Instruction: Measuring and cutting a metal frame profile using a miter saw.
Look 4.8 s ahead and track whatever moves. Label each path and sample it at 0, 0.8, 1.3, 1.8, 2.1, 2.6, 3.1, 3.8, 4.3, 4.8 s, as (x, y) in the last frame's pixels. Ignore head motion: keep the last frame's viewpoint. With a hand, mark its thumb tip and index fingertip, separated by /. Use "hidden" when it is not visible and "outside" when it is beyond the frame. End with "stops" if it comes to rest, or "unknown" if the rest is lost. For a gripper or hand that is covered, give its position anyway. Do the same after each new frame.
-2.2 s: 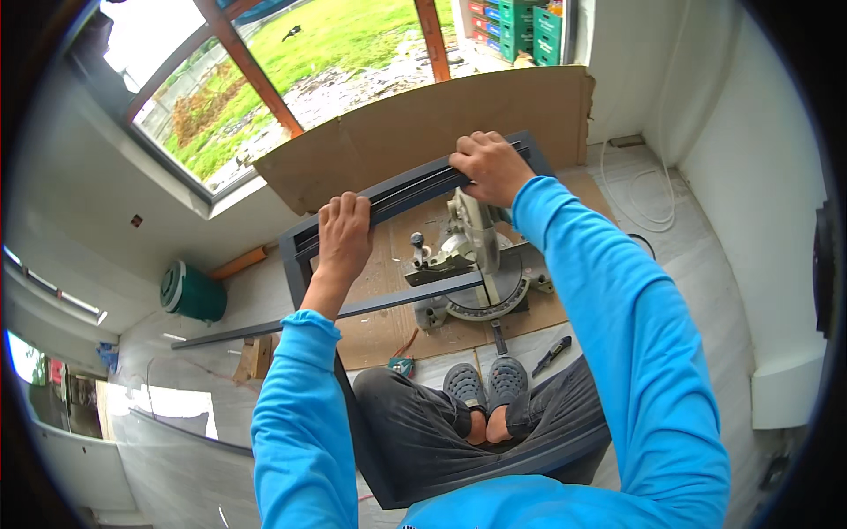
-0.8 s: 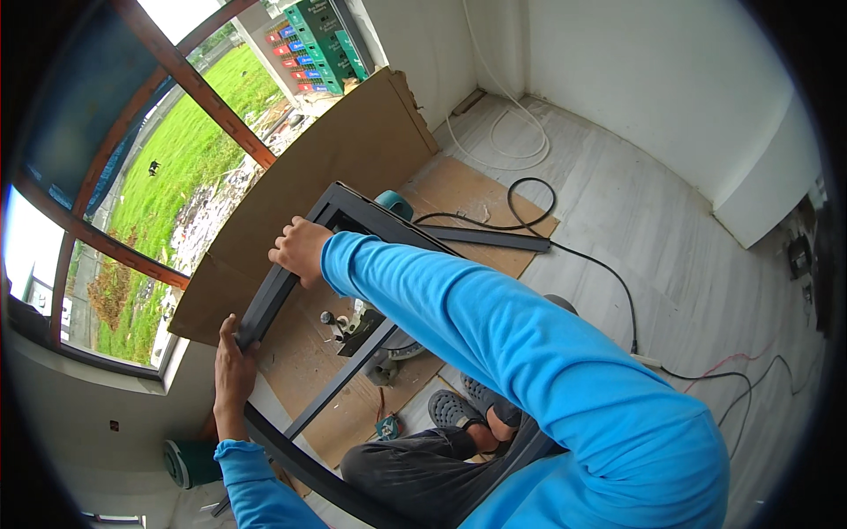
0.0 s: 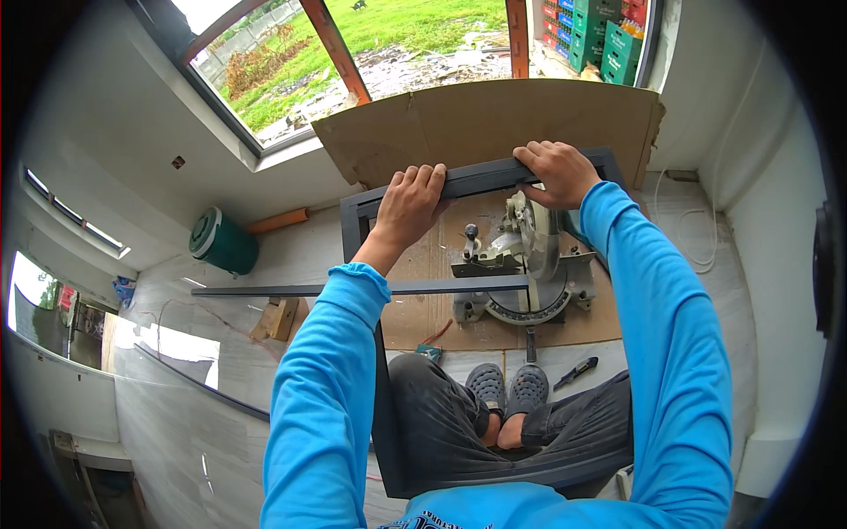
dark gray rectangular metal frame: (500, 324) (494, 325) (503, 316) (505, 326) (505, 325) (527, 313) (529, 316) (498, 338) (498, 338) (525, 351)
short dark gray metal profile: hidden hidden hidden hidden hidden (406, 395) (363, 396) (421, 426) (462, 418) (472, 452)
left hand: (449, 201)/(441, 168) (460, 199)/(438, 176) (458, 197)/(439, 176) (410, 228)/(388, 182) (387, 247)/(364, 207) (412, 407)/(401, 399) (367, 398)/(365, 399) (454, 438)/(444, 409) (499, 448)/(470, 429) (478, 419)/(469, 380)
right hand: (527, 188)/(522, 159) (502, 170)/(532, 161) (524, 175)/(544, 165) (599, 222)/(617, 166) (601, 215)/(627, 164) (615, 202)/(629, 157) (613, 201)/(625, 157) (520, 423)/(498, 399) (551, 452)/(540, 433) (469, 468)/(466, 449)

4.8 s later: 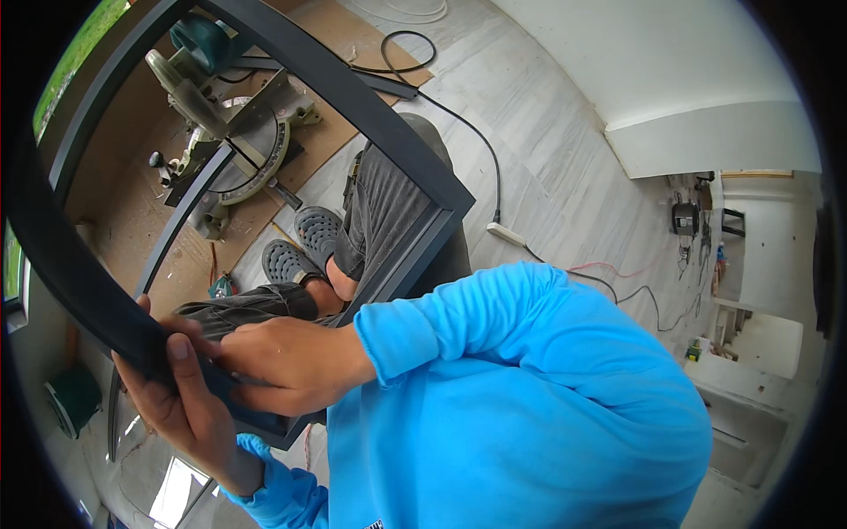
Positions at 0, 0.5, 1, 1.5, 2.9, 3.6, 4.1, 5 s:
dark gray rectangular metal frame: (238, 212) (253, 227) (253, 227) (253, 227) (253, 227) (253, 227) (248, 229) (216, 211)
short dark gray metal profile: (218, 377) (389, 281) (347, 344) (349, 333) (324, 327) (354, 320) (344, 346) (297, 361)
left hand: (161, 349)/(126, 317) (355, 348)/(342, 319) (342, 351)/(326, 351) (357, 360)/(333, 359) (308, 399)/(299, 396) (333, 390)/(300, 391) (360, 363)/(322, 363) (308, 386)/(270, 380)
right hand: (245, 392)/(230, 372) (386, 317)/(367, 299) (411, 279)/(381, 269) (442, 254)/(426, 234) (343, 348)/(332, 337) (371, 346)/(363, 326) (401, 320)/(380, 293) (362, 315)/(335, 287)

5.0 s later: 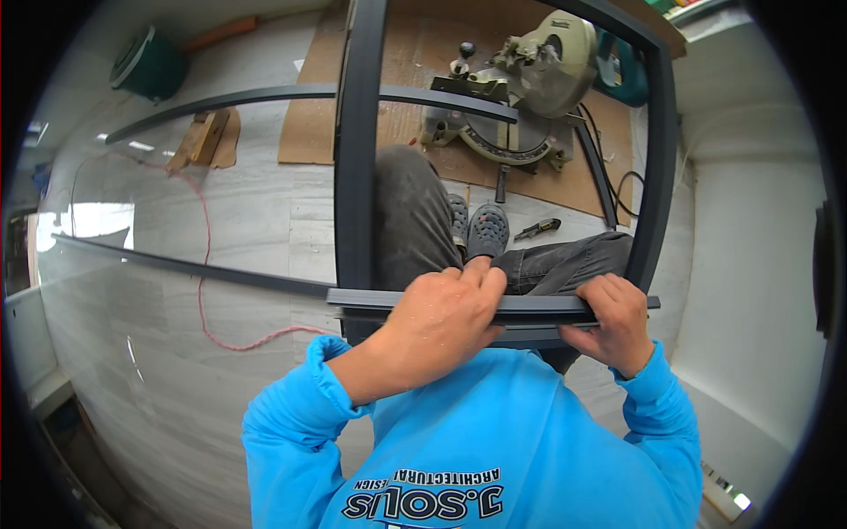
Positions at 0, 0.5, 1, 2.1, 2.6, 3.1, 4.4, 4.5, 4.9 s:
short dark gray metal profile: (500, 304) (168, 40) (316, 110) (426, 124) (416, 133) (417, 117) (439, 96) stops
long dark gray metal profile: (318, 90) (316, 96) (292, 115) (330, 125) stops
Makita miter saw with teal handle: (527, 93) (527, 93) (527, 93) (552, 75) (545, 75) (541, 76) (536, 84) (536, 83) (532, 95)
left hand: (496, 327)/(486, 295) (153, 88)/(145, 103) (299, 113)/(280, 123) (428, 120)/(410, 102) (428, 141)/(405, 132) (420, 127)/(408, 117) (447, 104)/(429, 84) stops
right hand: (566, 326)/(581, 297) (490, 134)/(492, 127) (475, 152)/(473, 125) (622, 61)/(614, 61) (623, 76)/(616, 68) (611, 88)/(609, 89) (606, 113)/(597, 124) (601, 118)/(596, 127) (583, 141)/(580, 146)

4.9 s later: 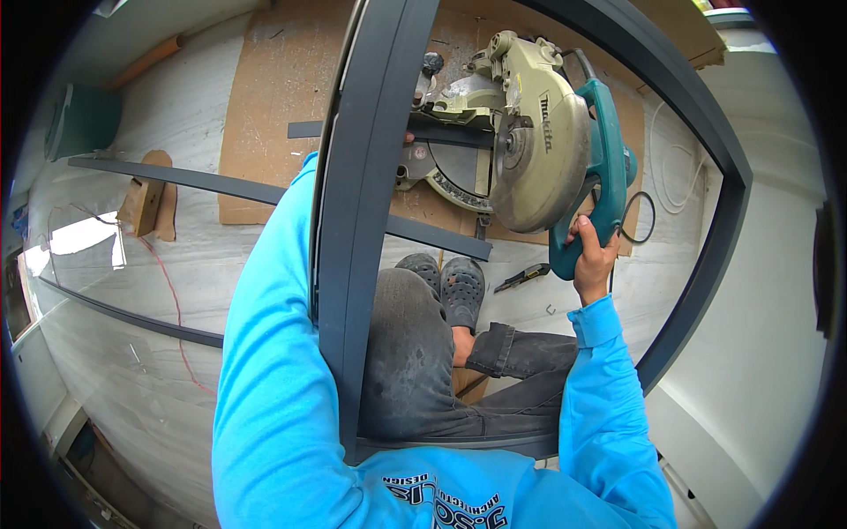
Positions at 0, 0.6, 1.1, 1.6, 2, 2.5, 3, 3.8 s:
short dark gray metal profile: (404, 130) (400, 131) (402, 131) (402, 132) (401, 132) (402, 132) (399, 131) (330, 108)
Makita miter saw with teal handle: (523, 143) (519, 139) (521, 140) (521, 140) (519, 141) (519, 140) (515, 144) (554, 128)
left hand: (408, 140)/(385, 106) (413, 141)/(387, 106) (413, 140)/(387, 105) (413, 140)/(388, 106) (413, 139)/(387, 105) (414, 139)/(389, 105) (415, 140)/(389, 105) (328, 124)/(310, 140)
right hand: (584, 218)/(579, 219) (585, 216)/(582, 219) (582, 217)/(578, 219) (586, 216)/(581, 218) (583, 218)/(579, 219) (582, 218)/(578, 219) (569, 225)/(565, 222) (630, 128)/(626, 129)

